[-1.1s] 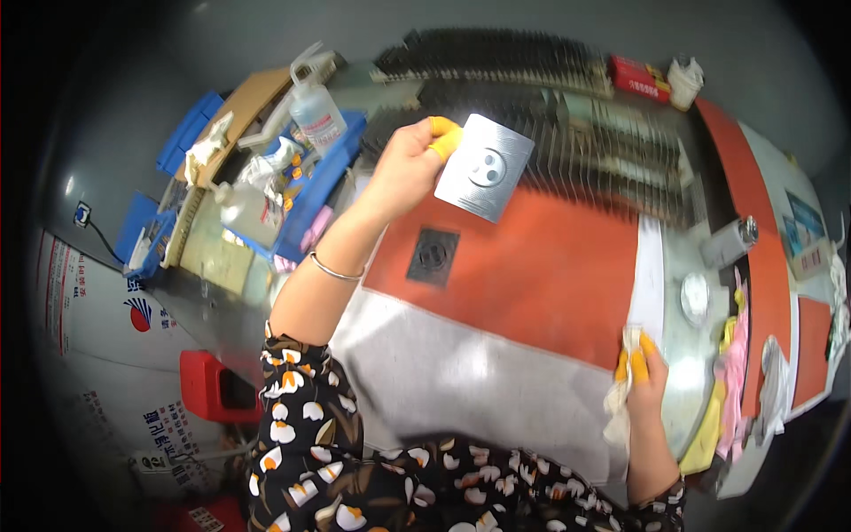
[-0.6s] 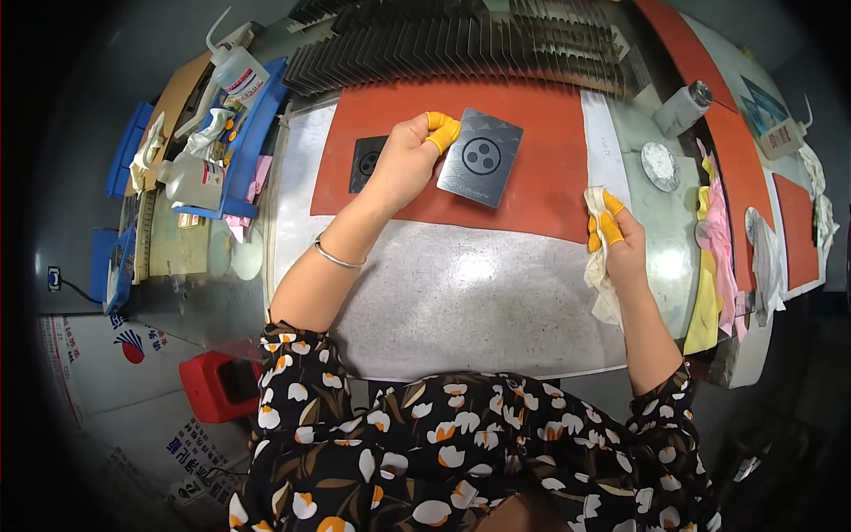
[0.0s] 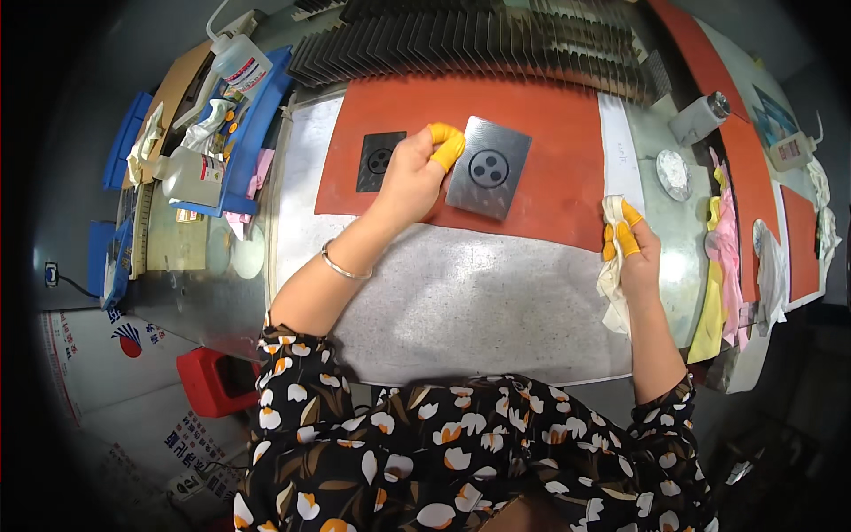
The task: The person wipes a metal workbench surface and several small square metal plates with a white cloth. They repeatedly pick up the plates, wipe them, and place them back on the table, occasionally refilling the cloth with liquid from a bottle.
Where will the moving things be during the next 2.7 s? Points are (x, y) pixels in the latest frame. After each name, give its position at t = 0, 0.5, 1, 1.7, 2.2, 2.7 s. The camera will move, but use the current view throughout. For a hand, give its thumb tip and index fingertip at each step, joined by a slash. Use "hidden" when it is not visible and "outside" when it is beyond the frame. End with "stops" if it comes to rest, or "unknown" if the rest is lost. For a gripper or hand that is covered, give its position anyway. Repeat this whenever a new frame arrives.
square metal plate with circular emblem: (488, 168) (434, 258) (433, 263) (431, 257) (434, 250) (429, 247)
left hand: (459, 141)/(464, 147) (409, 239)/(410, 246) (408, 243)/(410, 246) (405, 240)/(410, 243) (408, 232)/(413, 235) (403, 231)/(408, 234)

